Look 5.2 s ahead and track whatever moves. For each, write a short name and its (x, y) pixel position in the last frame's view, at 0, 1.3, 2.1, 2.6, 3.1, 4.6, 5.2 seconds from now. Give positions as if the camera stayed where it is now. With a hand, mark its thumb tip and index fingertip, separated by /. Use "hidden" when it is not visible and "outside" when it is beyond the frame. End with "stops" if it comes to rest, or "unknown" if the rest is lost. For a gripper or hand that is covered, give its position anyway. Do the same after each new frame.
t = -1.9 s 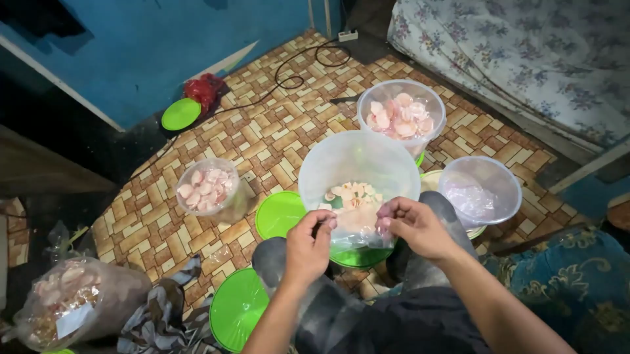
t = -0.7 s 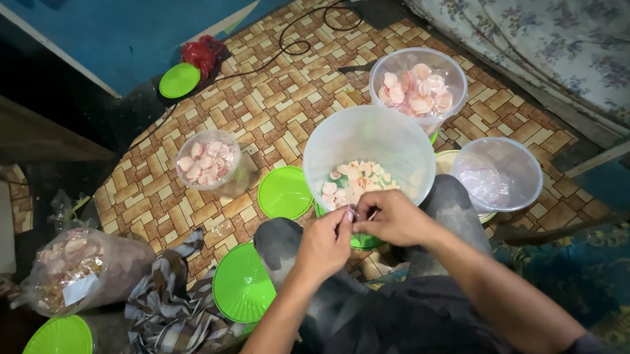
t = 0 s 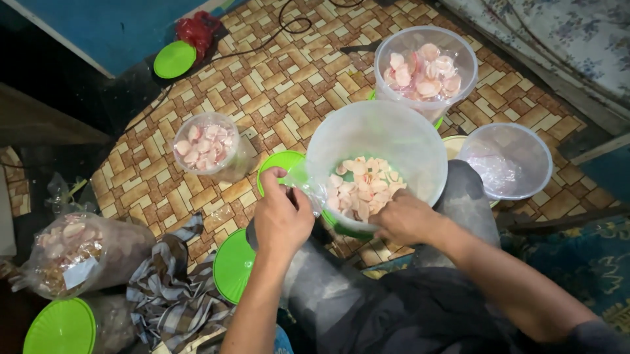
small clear plastic zip bag: (309, 189) (325, 197) (347, 208) (351, 212) (345, 214) (344, 205) (345, 214)
left hand: (295, 192)/(281, 173) (320, 203)/(328, 187) (339, 210)/(336, 207) (346, 232)/(342, 213) (340, 206)/(340, 203) (339, 212)/(340, 206) (337, 217)/(336, 210)
right hand: (375, 237)/(382, 227) (351, 223)/(350, 221) (378, 193)/(380, 181) (359, 202)/(361, 199) (350, 211)/(354, 213) (370, 172)/(368, 162) (346, 202)/(347, 200)

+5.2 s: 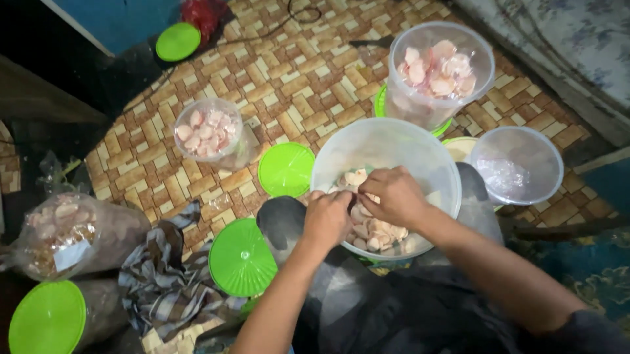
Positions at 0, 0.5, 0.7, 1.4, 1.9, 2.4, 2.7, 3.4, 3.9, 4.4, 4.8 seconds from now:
small clear plastic zip bag: (358, 209) (359, 202) (364, 193) (356, 198) (362, 196) (361, 205) (371, 202) (364, 199) (366, 198) (372, 201) (370, 206)
left hand: (349, 212)/(348, 205) (350, 204)/(351, 204) (357, 196)/(358, 195) (353, 205)/(352, 206) (355, 208)/(357, 198) (354, 212)/(356, 200) (358, 201)/(359, 199) (358, 205)/(357, 207) (358, 205)/(358, 207) (362, 207)/(361, 205) (353, 211)/(358, 206)
right hand: (360, 197)/(362, 195) (363, 182)/(358, 183) (362, 181)/(365, 184) (359, 214)/(358, 213) (381, 165)/(377, 156) (364, 190)/(365, 190) (375, 185)/(365, 186) (378, 227)/(376, 226) (368, 217)/(371, 216) (392, 171)/(391, 162) (372, 192)/(374, 189)

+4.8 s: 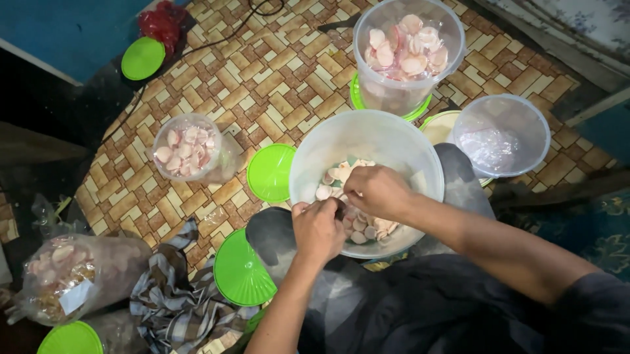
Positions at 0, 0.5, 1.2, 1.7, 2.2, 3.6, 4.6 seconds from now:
small clear plastic zip bag: (349, 211) (342, 206) (336, 199) (338, 202) stops
right hand: (350, 196)/(351, 193) (366, 165)/(359, 161) (364, 218)/(360, 214) (373, 206)/(370, 205) (352, 175)/(338, 165) (343, 207)/(341, 201) (345, 186)/(339, 165)

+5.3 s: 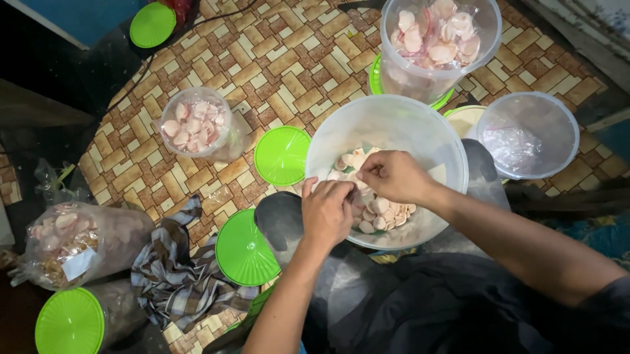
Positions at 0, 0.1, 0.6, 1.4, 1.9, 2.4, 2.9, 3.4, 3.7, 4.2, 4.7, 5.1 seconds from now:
small clear plastic zip bag: (359, 195) (360, 195) (360, 194) (365, 200) (365, 204) (367, 202) (365, 199) (377, 210) (398, 231) (431, 277) (426, 262) (428, 259)
left hand: (345, 201)/(353, 192) (348, 196)/(353, 190) (350, 191)/(352, 191) (359, 193)/(355, 195) (359, 194)/(356, 196) (361, 194)/(359, 194) (360, 195)/(356, 195) (366, 197)/(371, 201) (393, 217)/(397, 210) (440, 270)/(449, 257) (427, 258)/(429, 252) (421, 256)/(425, 253)
right hand: (362, 177)/(362, 174) (365, 184)/(367, 177) (368, 192)/(352, 170) (371, 201)/(362, 184) (366, 204)/(361, 190) (367, 181)/(367, 185) (375, 174)/(374, 166) (391, 200)/(390, 191) (420, 215)/(420, 207) (451, 256)/(453, 257) (435, 248)/(438, 250) (442, 247)/(438, 247)

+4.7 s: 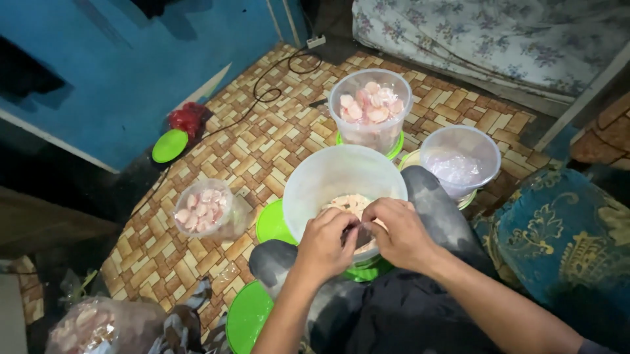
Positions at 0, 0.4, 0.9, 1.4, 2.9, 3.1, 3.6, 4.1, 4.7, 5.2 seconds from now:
left hand: (358, 229)/(358, 225) (352, 229)/(354, 225) (351, 225)/(354, 210) (361, 227)/(357, 211) (344, 216)/(332, 199) (344, 215)/(332, 201) (347, 217)/(340, 207) (356, 224)/(348, 210) (347, 217)/(343, 207) (361, 220)/(362, 216)
right hand: (364, 224)/(366, 224) (369, 222)/(367, 223) (372, 223)/(369, 220) (373, 219)/(374, 222) (378, 205)/(380, 209) (377, 205)/(378, 209) (372, 221)/(369, 209) (366, 221)/(366, 217) (368, 227)/(368, 212) (374, 218)/(371, 219)

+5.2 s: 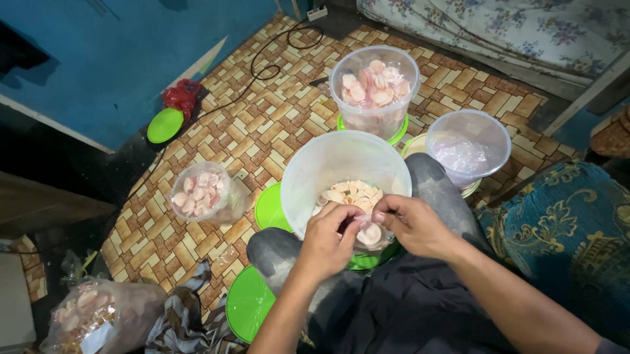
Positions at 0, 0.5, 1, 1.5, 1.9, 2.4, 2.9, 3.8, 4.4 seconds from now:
small clear plastic zip bag: (368, 232) (365, 231) (368, 230) (365, 233) (360, 232) (353, 240) (355, 249) (397, 69) (393, 61)
left hand: (362, 218)/(363, 213) (354, 212)/(355, 216) (356, 217)/(358, 219) (360, 230)/(362, 224) (347, 231)/(355, 225) (345, 238)/(355, 231) (354, 239)/(363, 229) (332, 220)/(331, 197) (338, 221)/(339, 211)
right hand: (375, 214)/(373, 216) (374, 220)/(374, 217) (374, 225)/(375, 217) (378, 223)/(375, 224) (376, 222)/(374, 223) (384, 227)/(384, 229) (391, 233)/(388, 234) (408, 59)/(411, 52) (447, 143)/(439, 140)

